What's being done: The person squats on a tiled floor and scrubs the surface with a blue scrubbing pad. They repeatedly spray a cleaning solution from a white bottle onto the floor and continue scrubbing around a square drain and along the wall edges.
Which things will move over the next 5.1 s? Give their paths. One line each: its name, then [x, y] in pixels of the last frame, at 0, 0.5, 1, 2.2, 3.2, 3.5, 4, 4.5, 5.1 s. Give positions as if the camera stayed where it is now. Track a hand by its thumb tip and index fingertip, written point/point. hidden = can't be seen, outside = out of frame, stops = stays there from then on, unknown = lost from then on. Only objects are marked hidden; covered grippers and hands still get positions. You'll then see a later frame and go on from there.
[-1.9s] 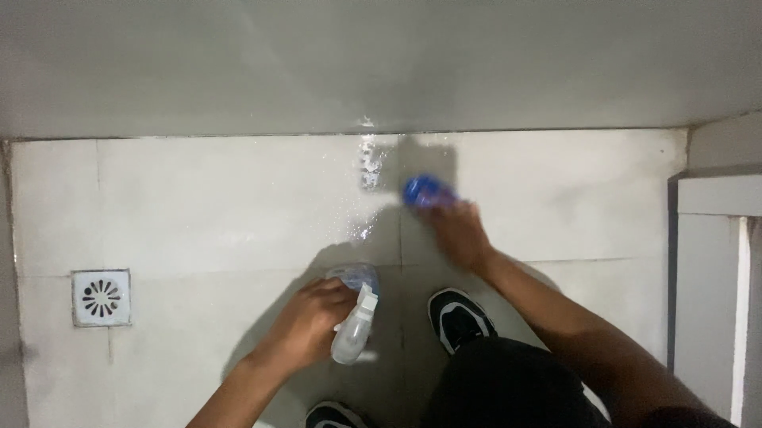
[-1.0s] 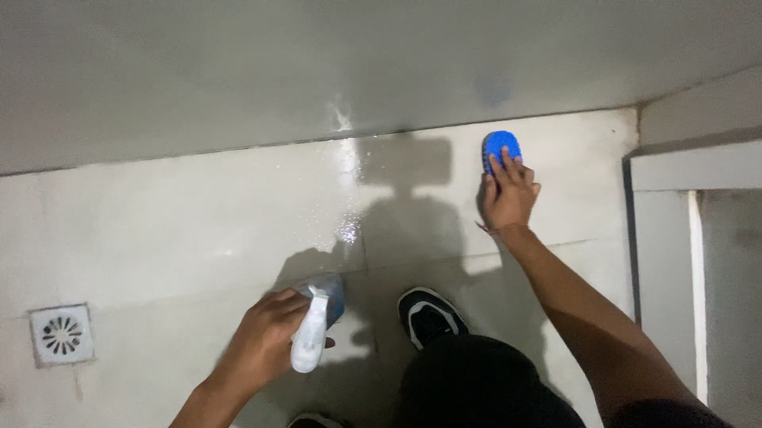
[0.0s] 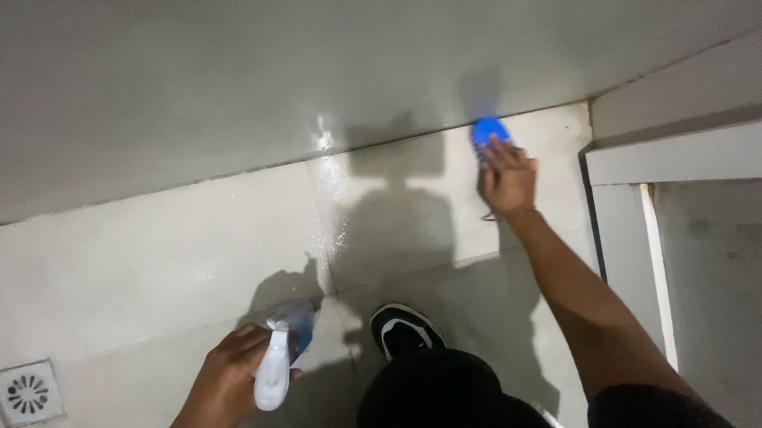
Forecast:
blue scrub brush: [492, 141] [480, 171] [392, 254] [314, 194] [259, 241] [282, 208] [290, 251] [296, 266] [262, 249]
spray bottle with white trigger head: [282, 344] [283, 347] [290, 345] [297, 365] [302, 371] [303, 372] [307, 374] [306, 368] [321, 354]
left hand: [298, 378]/[293, 344] [302, 381]/[297, 349] [309, 376]/[307, 353] [296, 369]/[297, 364] [315, 369]/[304, 381] [315, 370]/[307, 382] [314, 372]/[306, 381] [310, 368]/[306, 371] [323, 369]/[322, 357]
right hand: [488, 165]/[482, 143] [484, 193]/[479, 166] [407, 271]/[387, 257] [322, 223]/[302, 215] [272, 262]/[269, 254] [305, 229]/[283, 225] [308, 265]/[289, 265] [310, 281]/[297, 280] [265, 263]/[263, 251]

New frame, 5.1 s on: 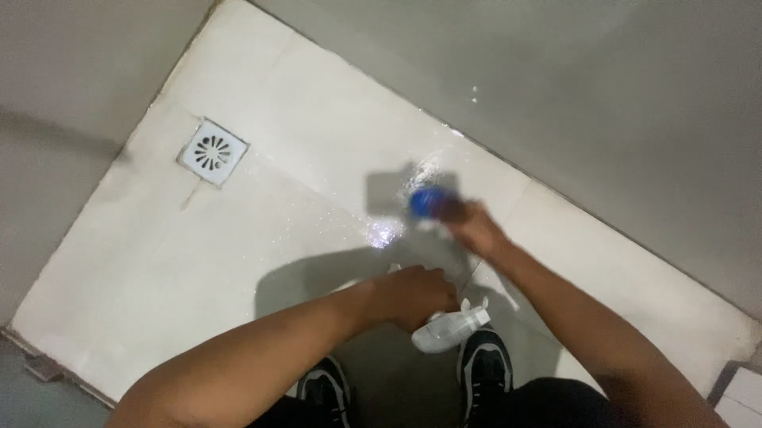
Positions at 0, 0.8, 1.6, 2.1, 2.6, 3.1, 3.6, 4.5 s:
blue scrub brush: [436, 204] [437, 167] [382, 243] [381, 193] [365, 144] [317, 187] [311, 206] [304, 309]
spray bottle with white trigger head: [436, 311] [413, 301] [403, 329] [326, 357] [332, 370] [350, 357] [360, 359] [381, 344]
left hand: [429, 324]/[434, 315] [399, 306]/[423, 300] [409, 326]/[397, 334] [343, 378]/[346, 358] [360, 405]/[348, 379] [351, 371]/[345, 376] [349, 370]/[350, 375] [377, 358]/[378, 364]
right hand: [435, 216]/[429, 207] [444, 193]/[427, 174] [406, 248]/[383, 251] [387, 200]/[381, 201] [378, 173]/[364, 165] [331, 212]/[323, 204] [325, 222]/[307, 223] [320, 312]/[310, 313]

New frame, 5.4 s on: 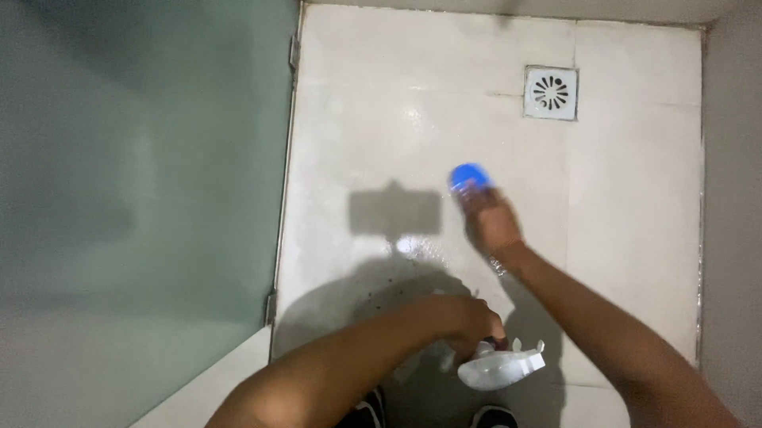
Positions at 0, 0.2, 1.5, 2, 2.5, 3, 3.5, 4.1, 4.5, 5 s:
blue scrub brush: [473, 187] [421, 210] [424, 159] [449, 144] [392, 173] [375, 164] [343, 185] [400, 200] [381, 180] [426, 207]
spray bottle with white trigger head: [482, 342] [455, 309] stops
left hand: [454, 365]/[491, 359] [412, 338]/[437, 332] [360, 205]/[356, 208] [349, 206]/[347, 209] [344, 206]/[341, 212] [366, 217]/[355, 225] [358, 213]/[363, 187] [418, 207]/[417, 187] [392, 197]/[392, 175] [419, 219]/[423, 208]
right hand: [472, 206]/[460, 182] [438, 233]/[413, 217] [423, 185]/[408, 166] [446, 174]/[441, 161] [404, 186]/[390, 182] [385, 188]/[372, 170] [378, 185]/[375, 176] [412, 185]/[402, 173] [402, 199]/[394, 175] [414, 220]/[414, 186]

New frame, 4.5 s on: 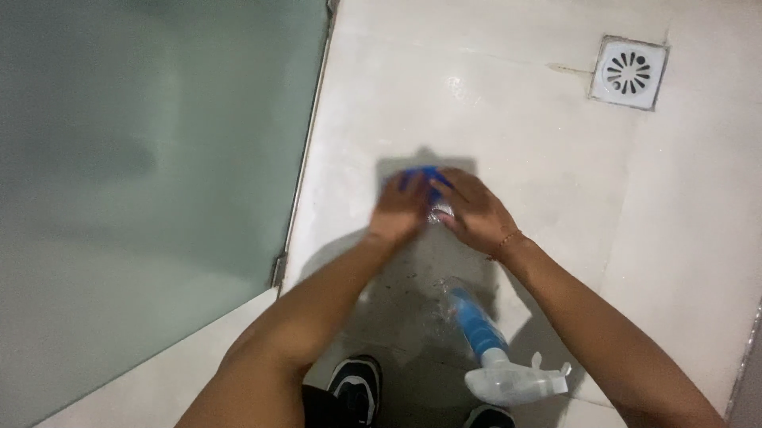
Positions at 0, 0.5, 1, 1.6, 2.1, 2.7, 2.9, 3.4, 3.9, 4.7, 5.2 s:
blue scrub brush: [423, 187] [468, 223] [552, 193] [569, 217] [598, 204] [636, 198] [514, 212] [538, 231] [596, 320] outside outside
spray bottle with white trigger head: [482, 335] [482, 335] [482, 335] [515, 331] [451, 283] [444, 285] [451, 270] [481, 257] [556, 299] outside outside
left hand: [432, 204]/[435, 181] [459, 235]/[465, 222] [476, 248]/[508, 225] [527, 363]/[563, 308] [495, 269]/[494, 233] [487, 253]/[483, 248] [489, 250]/[481, 223] [516, 250]/[528, 221] [571, 318]/[593, 297] outside outside
right hand: [444, 212]/[438, 186] [453, 238]/[458, 198] [540, 214]/[553, 189] [563, 241]/[570, 211] [579, 226]/[593, 197] [603, 212]/[629, 189] [511, 220]/[523, 199] [531, 232]/[539, 217] [590, 323]/[598, 314] outside outside

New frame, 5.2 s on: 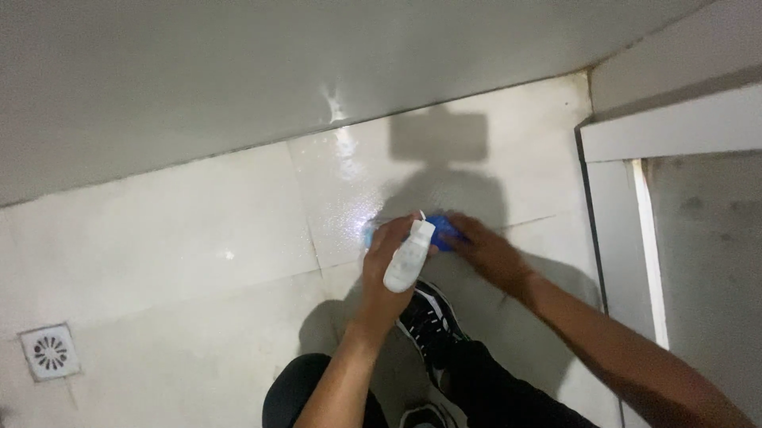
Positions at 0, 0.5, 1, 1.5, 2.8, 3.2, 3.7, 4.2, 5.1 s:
blue scrub brush: [443, 232] [474, 213] [478, 198] [505, 214] [531, 171] [481, 222] [485, 230] [473, 220] [529, 170]
spray bottle with white trigger head: [396, 247] [409, 238] [412, 237] [414, 232] [416, 234] [411, 233] [411, 233] [413, 235] [411, 242]
right hand: [457, 241]/[440, 222] [477, 223]/[477, 200] [479, 207]/[479, 189] [510, 232]/[510, 209] [517, 193]/[526, 181] [485, 232]/[485, 221] [488, 244]/[492, 232] [479, 236]/[482, 225] [516, 191]/[529, 176]

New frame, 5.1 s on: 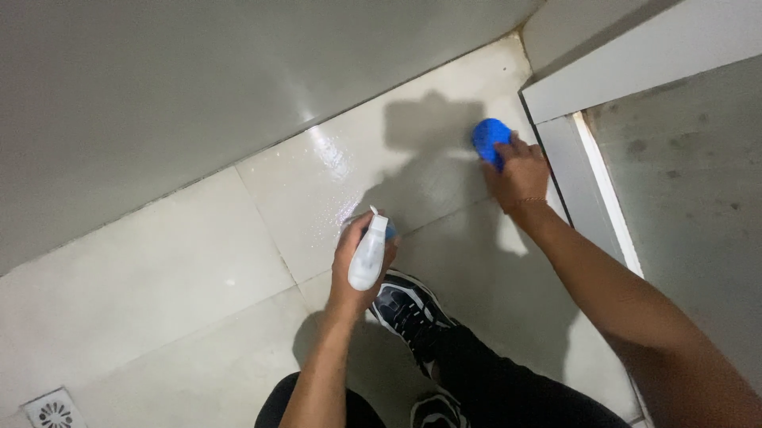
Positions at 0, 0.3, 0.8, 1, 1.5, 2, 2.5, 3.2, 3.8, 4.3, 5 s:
blue scrub brush: [494, 144] [472, 134] [450, 135] [438, 127] [455, 112] [457, 118] [483, 234] [447, 140] [441, 211] [421, 194] [398, 247]
spray bottle with white trigger head: [373, 245] [376, 245] [369, 251] [358, 268] [349, 264] [349, 259] [361, 242] [359, 258] [347, 269] [349, 267] [345, 273]
left hand: [400, 244]/[379, 215] [404, 243]/[383, 213] [396, 264]/[384, 228] [383, 268]/[369, 239] [374, 267]/[357, 233] [375, 259]/[361, 227] [380, 259]/[376, 223] [380, 265]/[370, 233] [372, 266]/[354, 238] [374, 262]/[362, 242] [366, 263]/[358, 245]
right hand: [485, 167]/[496, 150] [465, 162]/[469, 139] [443, 154]/[450, 145] [429, 142]/[438, 135] [443, 137]/[446, 113] [448, 145]/[449, 122] [492, 255]/[482, 234] [455, 154]/[446, 132] [442, 222]/[444, 205] [426, 205]/[419, 187] [411, 256]/[395, 247]

